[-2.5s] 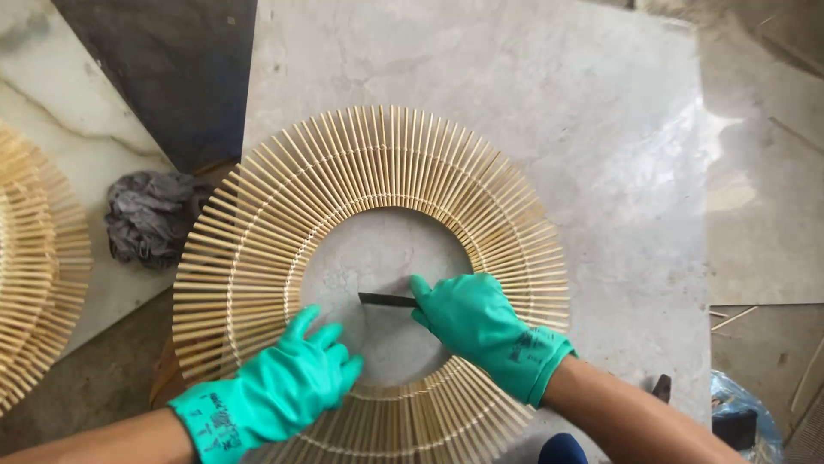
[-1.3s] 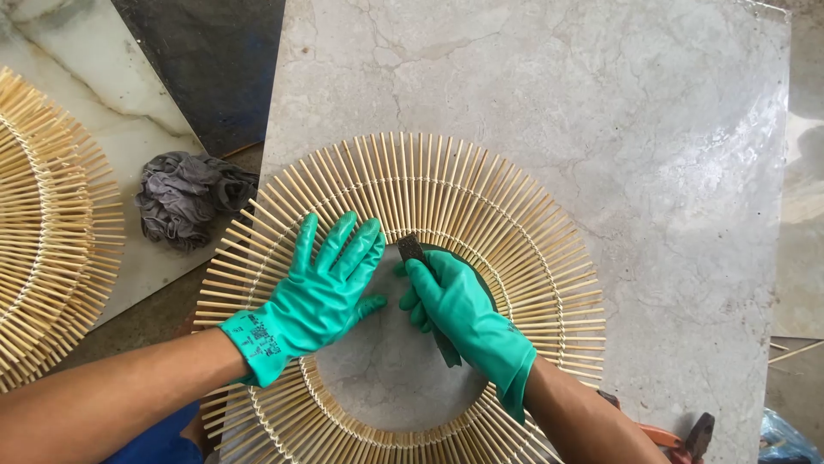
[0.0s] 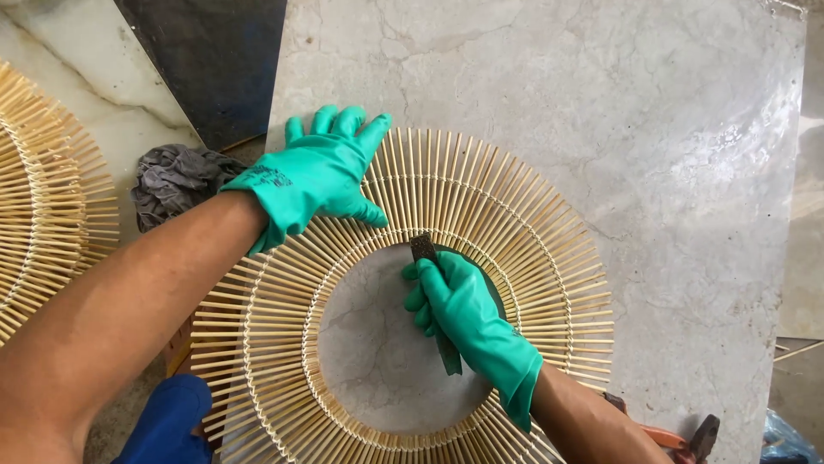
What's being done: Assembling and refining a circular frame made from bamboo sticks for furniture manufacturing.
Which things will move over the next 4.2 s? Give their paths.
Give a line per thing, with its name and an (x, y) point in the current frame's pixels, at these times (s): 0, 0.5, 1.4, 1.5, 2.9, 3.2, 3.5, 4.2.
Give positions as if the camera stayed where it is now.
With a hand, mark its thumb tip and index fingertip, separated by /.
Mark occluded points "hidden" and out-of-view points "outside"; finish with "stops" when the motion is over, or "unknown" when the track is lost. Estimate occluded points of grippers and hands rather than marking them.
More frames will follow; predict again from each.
circular bamboo stick frame: (407, 333) (406, 336) (391, 336) (390, 337) (387, 342) (394, 339) (388, 338) (387, 338)
flat dark metal tool: (436, 304) (439, 307) (431, 309) (429, 308) (428, 318) (429, 319) (428, 314) (436, 313)
left hand: (374, 231)/(380, 114) (380, 228)/(388, 114) (367, 230)/(400, 127) (374, 228)/(404, 125) (377, 238)/(414, 146) (380, 235)/(417, 148) (379, 234)/(416, 149) (373, 233)/(425, 163)

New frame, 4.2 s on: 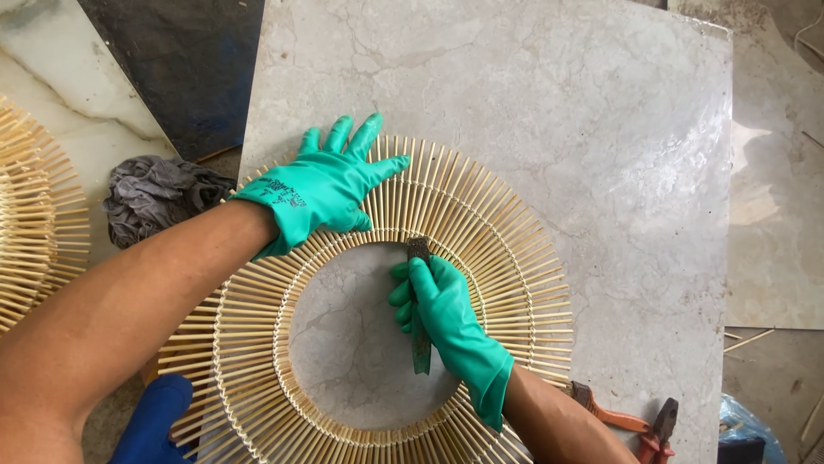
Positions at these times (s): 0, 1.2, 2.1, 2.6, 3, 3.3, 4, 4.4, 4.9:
flat dark metal tool: (420, 305) (423, 348) (403, 295) (403, 293) (405, 293) (406, 292) (400, 294) (401, 292) (404, 299)
left hand: (357, 230)/(405, 162) (373, 253)/(389, 167) (355, 244)/(345, 146) (358, 242)/(339, 145) (358, 238)/(337, 142) (358, 239)/(337, 143) (354, 240)/(336, 147) (356, 241)/(332, 147) (368, 230)/(359, 121)
right hand: (411, 261)/(396, 276) (407, 312)/(401, 323) (389, 256)/(376, 270) (389, 253)/(375, 273) (394, 251)/(379, 269) (394, 249)/(380, 268) (385, 254)/(371, 275) (388, 253)/(374, 270) (393, 259)/(379, 274)

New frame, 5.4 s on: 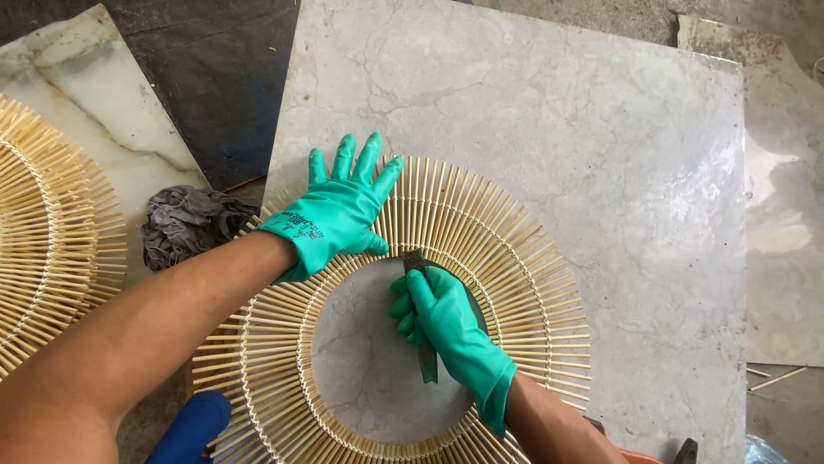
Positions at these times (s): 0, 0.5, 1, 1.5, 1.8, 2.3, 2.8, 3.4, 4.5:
circular bamboo stick frame: (395, 345) (394, 348) (392, 346) (388, 343) (386, 345) (392, 347) (399, 338) (394, 329) (395, 324)
flat dark metal tool: (421, 317) (418, 316) (422, 315) (426, 315) (428, 316) (424, 377) (439, 376) (409, 297) (414, 291)
left hand: (383, 254)/(397, 157) (385, 257)/(403, 158) (383, 257)/(408, 166) (377, 252)/(413, 180) (378, 251)/(414, 180) (371, 267)/(396, 195) (360, 279)/(368, 200) (369, 252)/(365, 166) (366, 250)/(369, 170)
right hand: (412, 276)/(397, 292) (408, 276)/(394, 293) (414, 272)/(400, 290) (418, 272)/(403, 288) (421, 273)/(406, 289) (400, 343)/(398, 356) (406, 384)/(415, 392) (396, 259)/(383, 276) (400, 253)/(387, 272)

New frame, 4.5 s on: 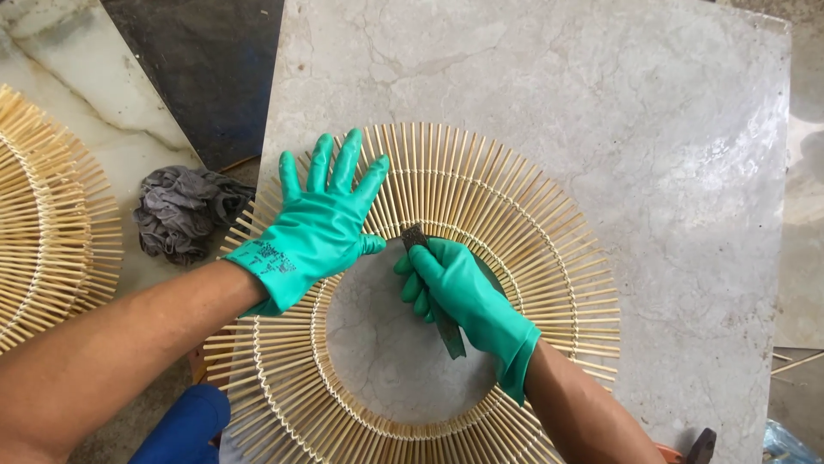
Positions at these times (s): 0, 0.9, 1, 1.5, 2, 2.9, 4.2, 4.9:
flat dark metal tool: (434, 291) (432, 294) (438, 292) (436, 294) (432, 296) (426, 307) stops
left hand: (381, 248)/(380, 162) (383, 247)/(384, 162) (382, 248)/(378, 160) (381, 251)/(373, 161) (387, 264)/(379, 194) (385, 284)/(375, 229) (386, 288)/(375, 233) (384, 245)/(377, 157)
right hand: (417, 251)/(404, 272) (419, 250)/(405, 270) (422, 250)/(408, 270) (424, 253)/(409, 271) (417, 256)/(406, 277) (410, 264)/(399, 283) (418, 270)/(405, 286) (422, 264)/(408, 279)

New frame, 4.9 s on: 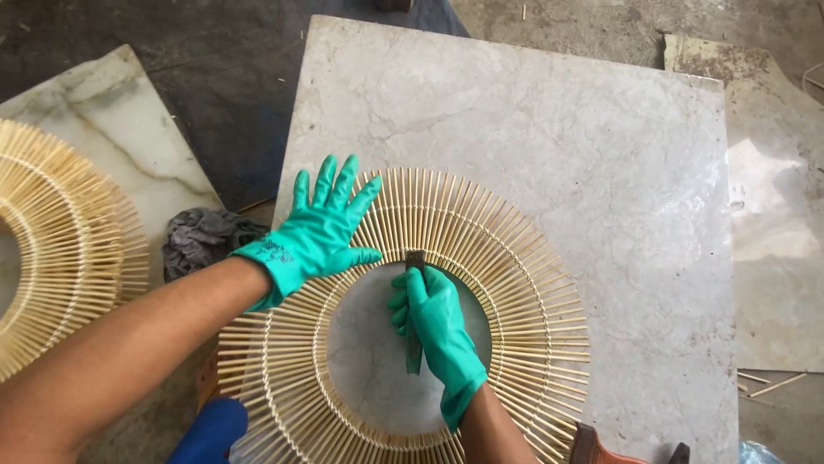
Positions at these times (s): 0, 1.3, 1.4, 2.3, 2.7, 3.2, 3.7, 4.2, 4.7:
circular bamboo stick frame: (407, 344) (399, 328) (401, 331) (400, 330) (395, 327) (389, 332) (390, 330) (396, 330) (411, 323)
flat dark metal tool: (415, 312) (414, 304) (418, 307) (424, 305) (417, 302) (409, 305) (411, 305) (380, 414) (428, 317)
left hand: (375, 258)/(371, 182) (386, 247)/(408, 187) (386, 246)/(409, 185) (386, 245)/(411, 190) (392, 251)/(411, 179) (392, 254)/(414, 189) (388, 257)/(416, 193) (395, 254)/(414, 176) (397, 247)/(408, 168)
right hand: (408, 273)/(395, 287) (412, 266)/(398, 281) (414, 265)/(400, 280) (426, 263)/(410, 279) (412, 265)/(399, 279) (408, 266)/(394, 281) (412, 267)/(397, 282) (357, 374)/(360, 389) (404, 299)/(399, 312)

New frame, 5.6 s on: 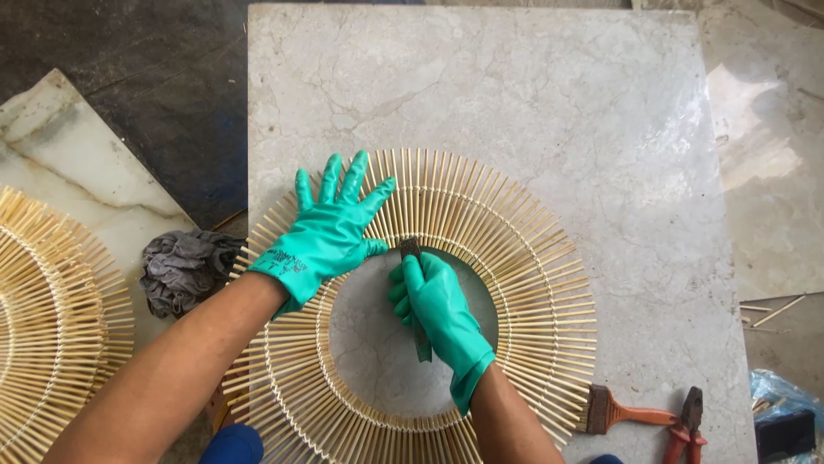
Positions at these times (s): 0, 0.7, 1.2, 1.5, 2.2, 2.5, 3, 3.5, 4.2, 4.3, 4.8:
flat dark metal tool: (417, 300) (421, 304) (406, 351) (417, 411) (416, 306) (413, 305) (411, 305) (414, 302) (417, 303) (418, 305) (425, 309)
right hand: (407, 258)/(395, 277) (414, 262)/(401, 280) (388, 310)/(384, 328) (383, 394)/(389, 413) (402, 266)/(393, 285) (398, 268)/(390, 290) (399, 265)/(390, 286) (404, 263)/(392, 283) (407, 265)/(395, 285) (410, 264)/(398, 283) (418, 268)/(404, 285)

